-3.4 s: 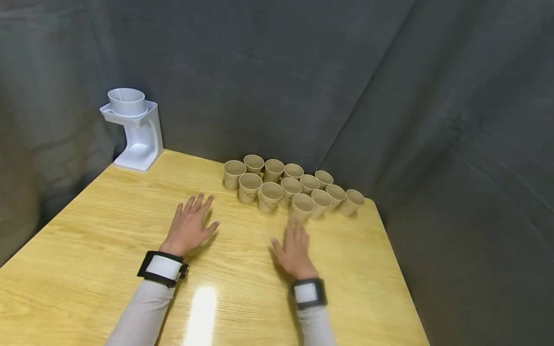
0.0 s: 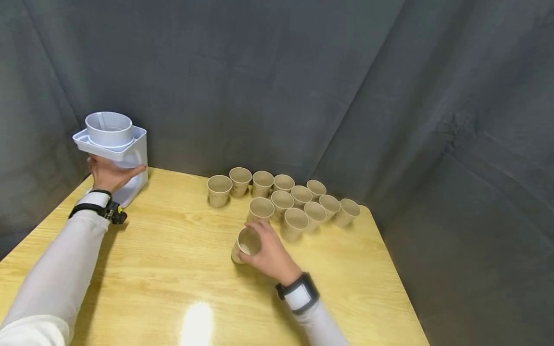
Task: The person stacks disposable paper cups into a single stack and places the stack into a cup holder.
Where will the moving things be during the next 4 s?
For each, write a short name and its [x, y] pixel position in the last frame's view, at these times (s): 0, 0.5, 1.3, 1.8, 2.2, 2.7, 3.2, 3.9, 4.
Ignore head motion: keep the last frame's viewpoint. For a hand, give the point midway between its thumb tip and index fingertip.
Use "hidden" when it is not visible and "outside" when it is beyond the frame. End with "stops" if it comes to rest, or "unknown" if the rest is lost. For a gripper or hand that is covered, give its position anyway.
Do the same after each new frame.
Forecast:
white plastic cup holder: [116, 157] [114, 174] [128, 221] stops
brown paper cup: [246, 246] [245, 249] [246, 255] stops
left hand: [118, 153] [136, 165] [149, 212] [149, 217] [142, 260] [209, 265] [248, 259] [255, 261] [255, 262]
right hand: [243, 241] [242, 244] [242, 250] [241, 252] [241, 245] [257, 212] [251, 208] [252, 211] [251, 213]

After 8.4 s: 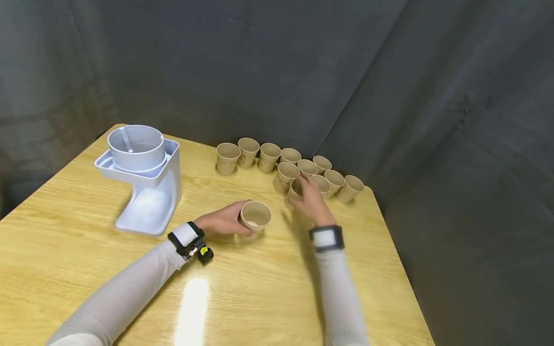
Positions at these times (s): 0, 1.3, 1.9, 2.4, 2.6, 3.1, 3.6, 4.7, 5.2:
brown paper cup: [297, 193] [294, 199] [291, 201] [291, 202] [291, 203] [292, 202] [292, 191] [267, 203] [257, 210]
right hand: [295, 187] [293, 189] [290, 194] [289, 197] [288, 198] [291, 196] [297, 183] [268, 196] [251, 206]

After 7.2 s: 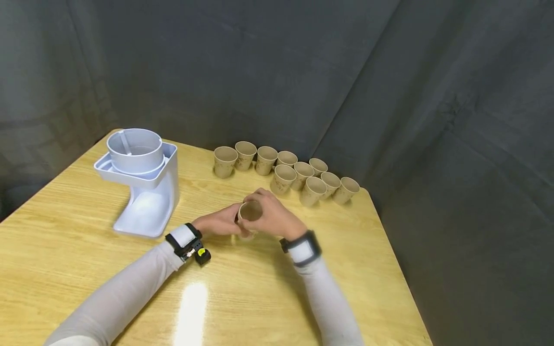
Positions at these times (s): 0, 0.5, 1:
right hand: [243, 213] [243, 185] [235, 162]

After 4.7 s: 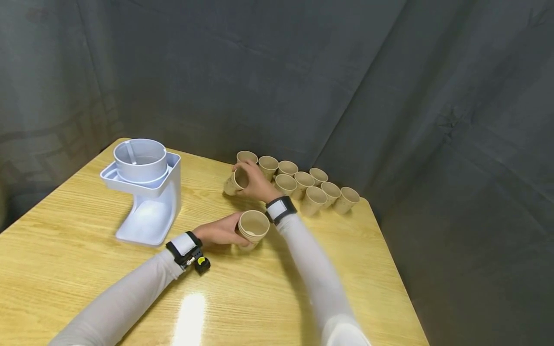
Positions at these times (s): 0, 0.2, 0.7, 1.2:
brown paper cup: [235, 182] [239, 186] [249, 192] [257, 193]
right hand: [235, 183] [239, 186] [249, 191] [256, 192]

